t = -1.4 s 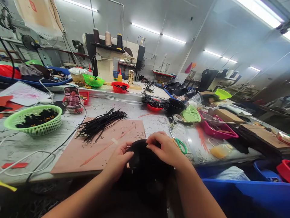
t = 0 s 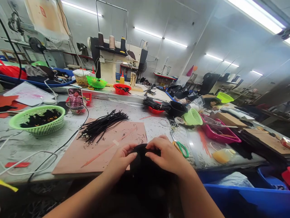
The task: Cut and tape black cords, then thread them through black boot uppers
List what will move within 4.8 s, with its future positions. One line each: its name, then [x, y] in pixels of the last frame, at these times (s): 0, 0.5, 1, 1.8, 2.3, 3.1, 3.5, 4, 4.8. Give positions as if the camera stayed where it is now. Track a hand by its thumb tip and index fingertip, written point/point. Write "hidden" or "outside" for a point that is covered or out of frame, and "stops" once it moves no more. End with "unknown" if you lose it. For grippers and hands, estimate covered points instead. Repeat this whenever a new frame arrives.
black boot upper: [147, 177] [147, 177] [146, 181] [146, 182] [146, 182] [147, 183] [142, 190] [144, 193] [146, 190]
left hand: [140, 154]/[141, 147] [141, 155]/[144, 149] [143, 151]/[142, 151] [144, 155]/[145, 153] [145, 157]/[146, 154] [144, 154]/[141, 152] [146, 162]/[141, 159] [149, 163]/[150, 162] [150, 159]/[148, 160]
right hand: [149, 153]/[148, 152] [148, 152]/[150, 154] [149, 156]/[150, 158] [150, 153]/[152, 157] [148, 153]/[151, 157] [153, 151]/[152, 155] [151, 156]/[149, 155] [155, 157]/[155, 159] [157, 154]/[158, 159]

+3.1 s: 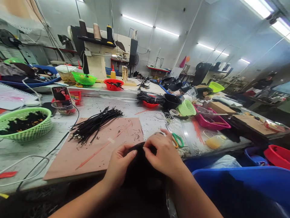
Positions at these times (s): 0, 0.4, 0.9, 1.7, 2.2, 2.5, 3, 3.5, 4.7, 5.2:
black boot upper: [143, 179] [138, 186] [141, 189] [142, 185] [141, 183] [143, 181] [143, 181] [144, 177] stops
left hand: [139, 150]/[136, 149] [141, 159]/[136, 156] [144, 159]/[146, 157] [145, 155]/[144, 156] [145, 155]/[146, 149] [148, 153]/[150, 151] [145, 154]/[148, 152] [148, 149]/[145, 153] [148, 143]/[145, 147] [148, 146]/[147, 149]
right hand: [147, 147]/[147, 151] [146, 152]/[143, 151] [150, 152]/[149, 154] [152, 149]/[153, 154] [154, 148]/[149, 146] [155, 143]/[153, 144] [155, 142]/[151, 145] [158, 141]/[154, 134] [150, 140]/[152, 142] [149, 144]/[151, 144]

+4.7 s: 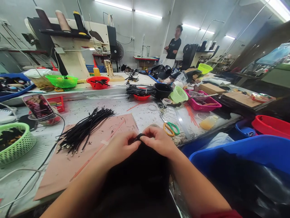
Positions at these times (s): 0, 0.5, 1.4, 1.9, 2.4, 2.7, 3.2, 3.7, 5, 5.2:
black boot upper: [140, 177] [140, 177] [134, 184] [139, 192] [121, 201] [128, 208] outside outside [121, 195] [123, 194]
left hand: [140, 141]/[137, 146] [139, 144]/[140, 147] [133, 156]/[138, 159] [96, 205]/[115, 188] [115, 163]/[122, 151] [116, 166]/[121, 153] [112, 177]/[118, 165] [110, 174]/[118, 164] [103, 157]/[109, 150] [103, 156]/[109, 149]
right hand: [142, 138]/[144, 139] [141, 142]/[143, 141] [149, 150]/[147, 148] unknown

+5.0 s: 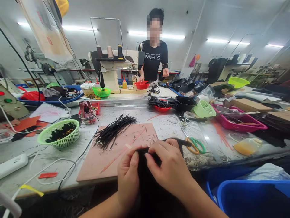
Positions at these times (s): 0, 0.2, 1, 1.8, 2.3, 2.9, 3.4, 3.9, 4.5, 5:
black boot upper: [152, 188] [153, 187] [152, 188] [149, 186] [152, 185] [151, 181] [148, 181] [148, 178] [149, 179] [150, 180]
left hand: [137, 153]/[140, 148] [137, 151]/[141, 147] [139, 152]/[139, 149] [143, 153]/[134, 154] [145, 154]/[145, 150] [148, 156]/[151, 154] [151, 155]/[147, 155] [153, 155]/[160, 152] [153, 152]/[163, 148] [154, 153]/[164, 146]
right hand: [149, 153]/[149, 158] [149, 152]/[150, 158] [151, 153]/[153, 157] [154, 154]/[154, 158] [156, 151]/[156, 154] [158, 151]/[158, 153] [157, 153]/[157, 155] [161, 148]/[163, 155] [159, 151]/[160, 153] [162, 147]/[162, 153]

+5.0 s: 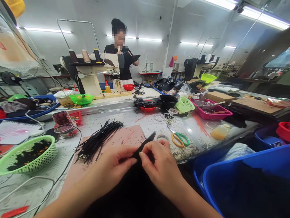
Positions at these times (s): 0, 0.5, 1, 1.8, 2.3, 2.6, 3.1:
black boot upper: [134, 191] [136, 189] [140, 183] [152, 202] [153, 189] [142, 181] [150, 180]
left hand: [137, 160]/[147, 151] [137, 160]/[146, 155] [137, 160]/[136, 154] [142, 166]/[143, 180] [136, 184]/[138, 170] [117, 167]/[120, 166] [124, 156]/[127, 163]
right hand: [144, 152]/[145, 158] [146, 153]/[147, 158] [150, 146]/[151, 151] [142, 160]/[139, 162] [149, 144]/[145, 146] [158, 132]/[158, 132] [160, 135]/[160, 134]

